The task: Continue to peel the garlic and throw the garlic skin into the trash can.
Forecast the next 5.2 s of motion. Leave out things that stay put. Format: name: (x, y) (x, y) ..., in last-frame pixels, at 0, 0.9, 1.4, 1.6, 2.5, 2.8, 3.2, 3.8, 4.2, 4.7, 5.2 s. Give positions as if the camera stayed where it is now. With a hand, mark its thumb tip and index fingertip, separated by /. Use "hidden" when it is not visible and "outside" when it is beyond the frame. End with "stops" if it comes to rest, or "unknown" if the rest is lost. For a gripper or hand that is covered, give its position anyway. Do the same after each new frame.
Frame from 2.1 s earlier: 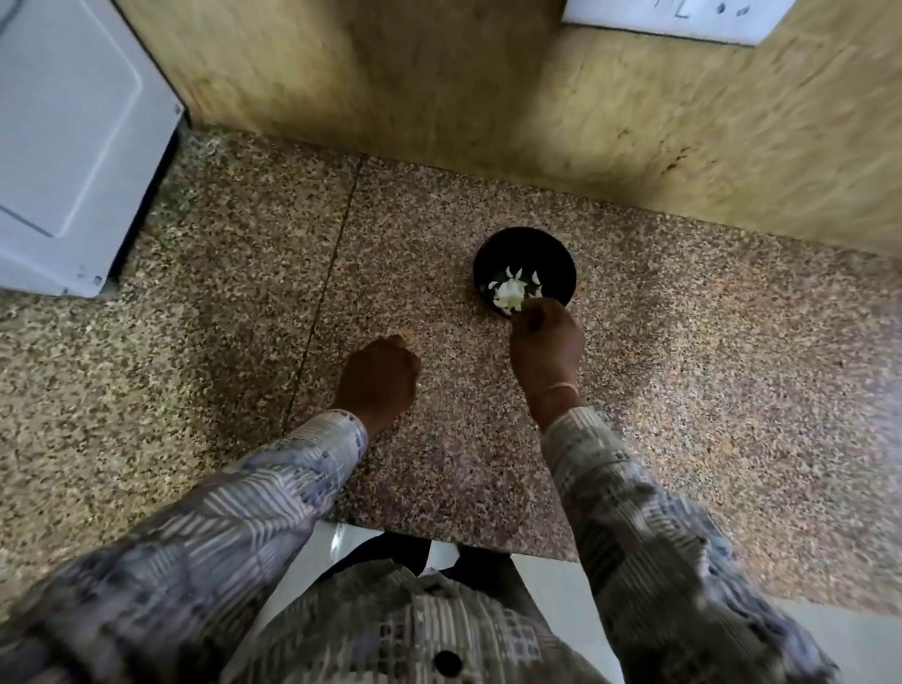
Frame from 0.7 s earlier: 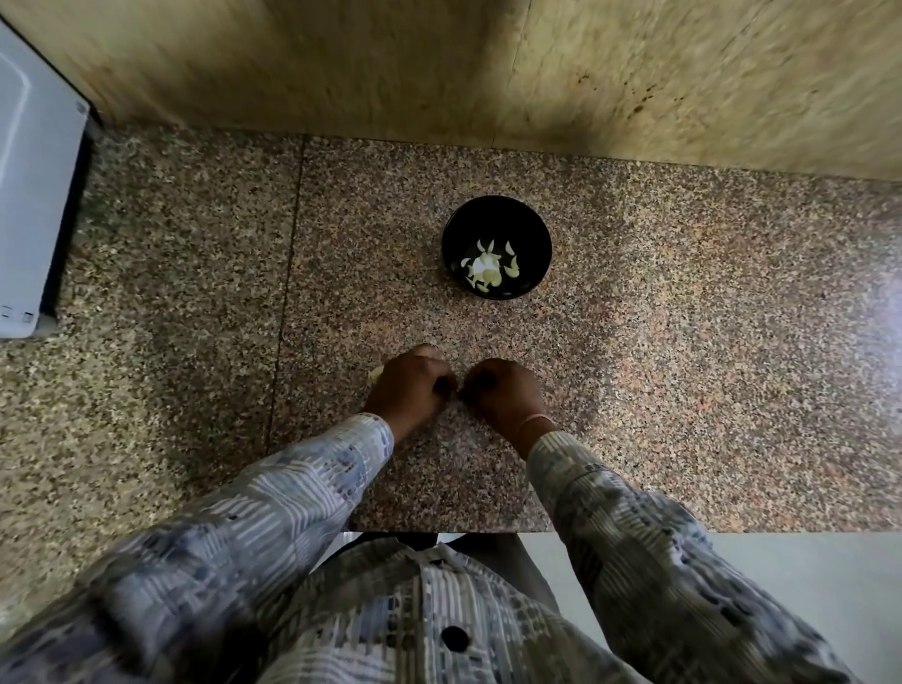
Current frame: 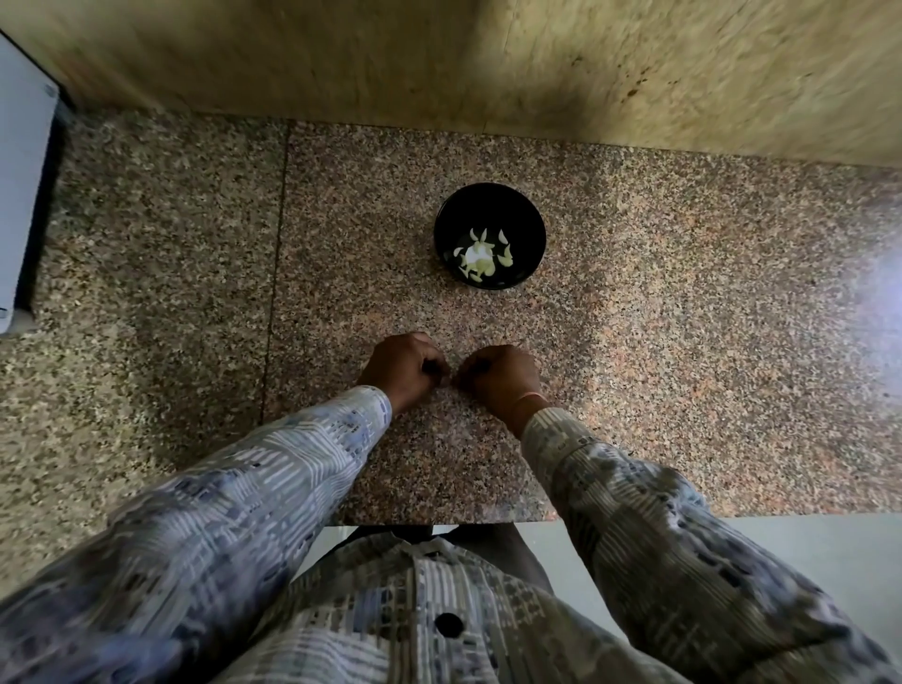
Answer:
small garlic clove: (451, 379) (453, 383) (462, 397) (474, 401) (478, 390) (479, 386) (476, 387) (462, 392) (458, 394) (466, 390) (471, 389)
left hand: (442, 376)/(445, 373) (441, 382)/(447, 392) (451, 385)/(454, 385) (465, 402)/(480, 399) (470, 393)/(482, 396) (472, 390)/(482, 384) (477, 399)/(475, 387) (460, 408)/(453, 391) (460, 406)/(455, 395) (461, 405)/(467, 400) (466, 399)/(474, 401)
right hand: (460, 373)/(462, 376) (467, 387)/(463, 393) (481, 393)/(476, 396) (484, 389)/(477, 393) (499, 401)/(498, 385) (500, 398)/(504, 380) (495, 393)/(502, 376) (487, 397)/(474, 386) (471, 405)/(474, 400) (479, 397)/(475, 404) (484, 390)/(483, 401)

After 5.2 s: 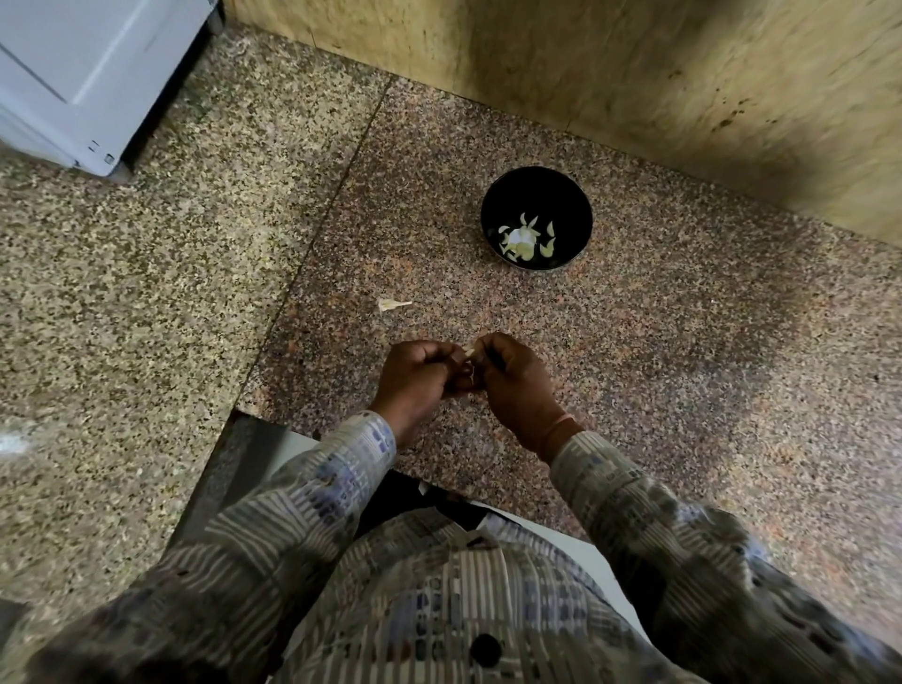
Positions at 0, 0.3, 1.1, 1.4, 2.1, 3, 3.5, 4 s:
small garlic clove: (469, 354) (465, 355) (452, 340) (455, 319) (454, 321) (454, 321) (454, 321) hidden
bits of garlic skin: hidden hidden (478, 363) (469, 358) (450, 346) (456, 438) (380, 432) outside
left hand: (459, 358)/(467, 363) (454, 352)/(469, 367) (446, 336)/(458, 355) (447, 304)/(454, 330) (409, 432)/(430, 440) (353, 442)/(372, 447) (243, 474)/(265, 474) outside
right hand: (479, 353)/(474, 364) (478, 355)/(476, 363) (481, 366)/(476, 369) (481, 371)/(476, 368) (471, 356)/(452, 353) (460, 437)/(462, 436) (368, 442)/(376, 441) outside

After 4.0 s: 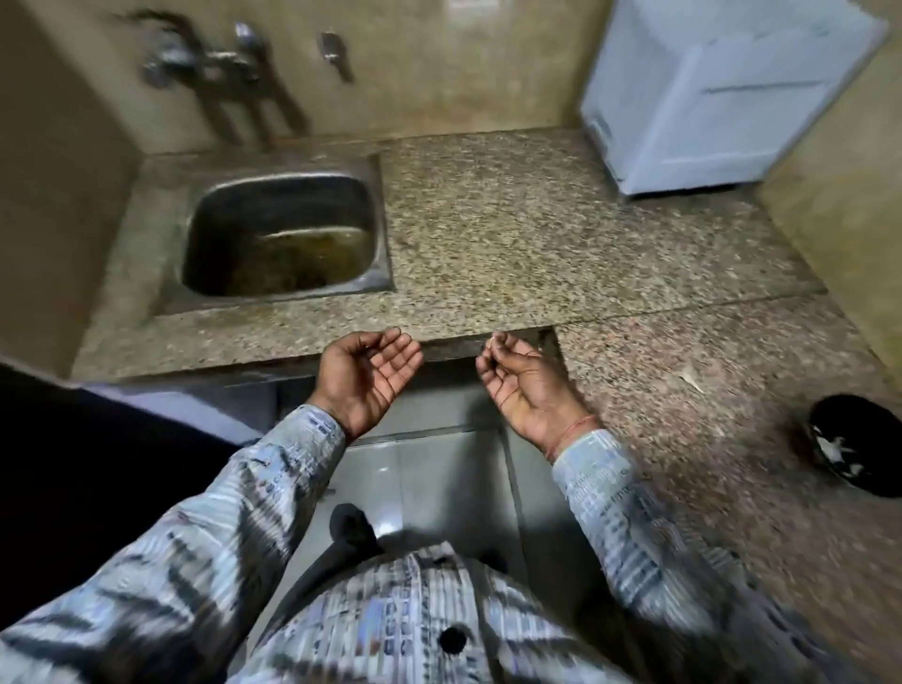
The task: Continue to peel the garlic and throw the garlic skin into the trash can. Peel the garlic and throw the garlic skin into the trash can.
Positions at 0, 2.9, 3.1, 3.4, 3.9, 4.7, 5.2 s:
left hand: (381, 342)/(401, 336) (177, 467)/(165, 450) (155, 463)/(144, 434) (120, 445)/(120, 397) (239, 391)/(251, 311) (658, 424)/(713, 370) (681, 390)/(723, 367)
right hand: (486, 351)/(494, 339) (220, 467)/(204, 445) (204, 454)/(186, 426) (161, 432)/(163, 382) (297, 413)/(317, 332) (692, 462)/(746, 423) (719, 431)/(738, 430)

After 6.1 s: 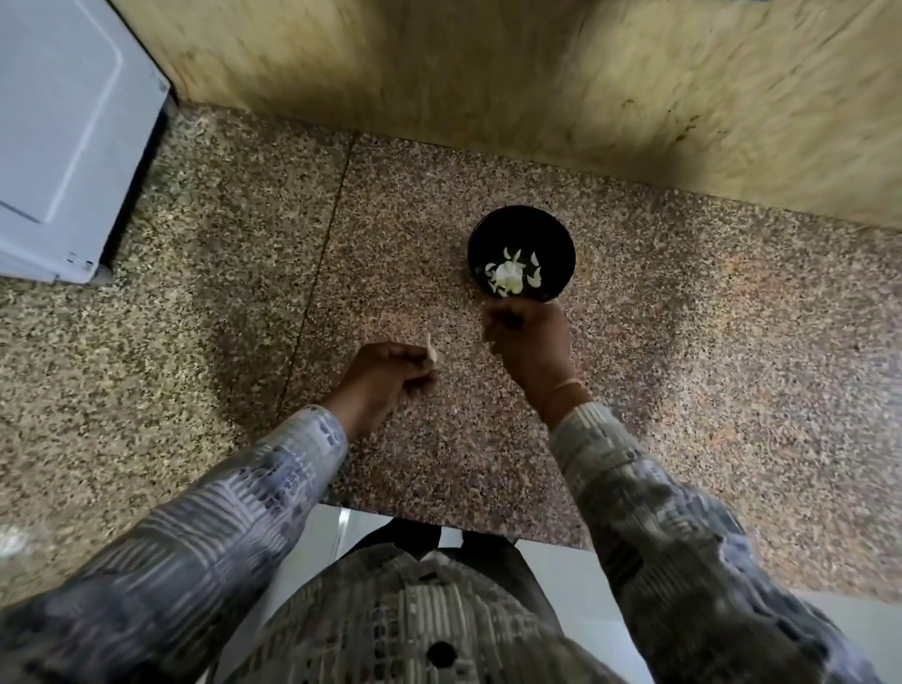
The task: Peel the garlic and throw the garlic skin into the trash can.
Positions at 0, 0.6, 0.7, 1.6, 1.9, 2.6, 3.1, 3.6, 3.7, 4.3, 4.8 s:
dry garlic stem: (430, 353) (442, 353) (436, 352) (403, 366) stops
small garlic clove: hidden (455, 358) (460, 357) (422, 382) (454, 401) (480, 403) (480, 404) (480, 405) (481, 401) (503, 411) (545, 409)
left hand: (429, 371)/(433, 362) (439, 375)/(444, 365) (433, 374)/(439, 364) (401, 381)/(401, 385) (443, 401)/(447, 402) (463, 408)/(470, 406) (462, 408)/(470, 407) (464, 403)/(473, 402) (465, 402)/(474, 400) (490, 419)/(509, 415) (526, 416)/(537, 411)
right hand: (482, 328)/(479, 318) (453, 373)/(452, 367) (456, 371)/(455, 364) (433, 385)/(422, 388) (463, 403)/(457, 403) (489, 406)/(492, 401) (486, 407)/(494, 402) (487, 403)/(496, 400) (486, 402)/(489, 401) (517, 408)/(509, 413) (555, 410)/(552, 412)

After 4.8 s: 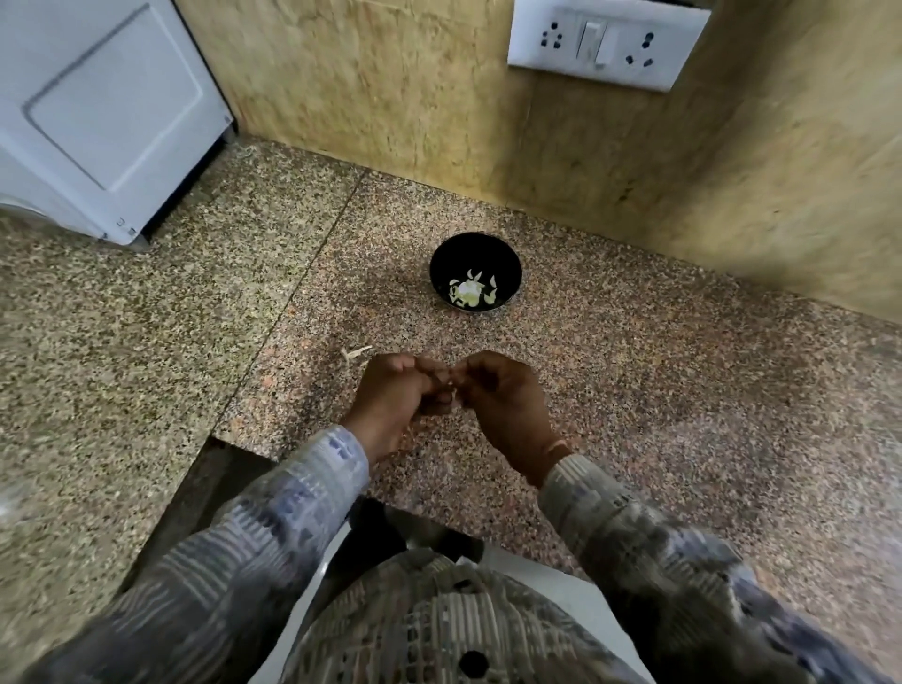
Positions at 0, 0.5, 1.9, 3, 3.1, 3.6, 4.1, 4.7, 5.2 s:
small garlic clove: (452, 377) (450, 362) (451, 353) (402, 396) (410, 396) (430, 390) (439, 385) (432, 395) (426, 394)
left hand: (438, 383)/(447, 378) (434, 359)/(439, 351) (431, 347)/(438, 348) (392, 400)/(397, 399) (396, 399)/(401, 399) (420, 398)/(429, 400) (423, 408)/(421, 401) (423, 399)/(428, 392) (412, 398)/(420, 387)
right hand: (460, 377)/(455, 376) (463, 359)/(453, 361) (458, 358)/(458, 351) (451, 388)/(445, 388) (452, 390)/(442, 389) (442, 399)/(442, 388) (450, 394)/(450, 383) (434, 404)/(437, 399) (442, 397)/(439, 401)

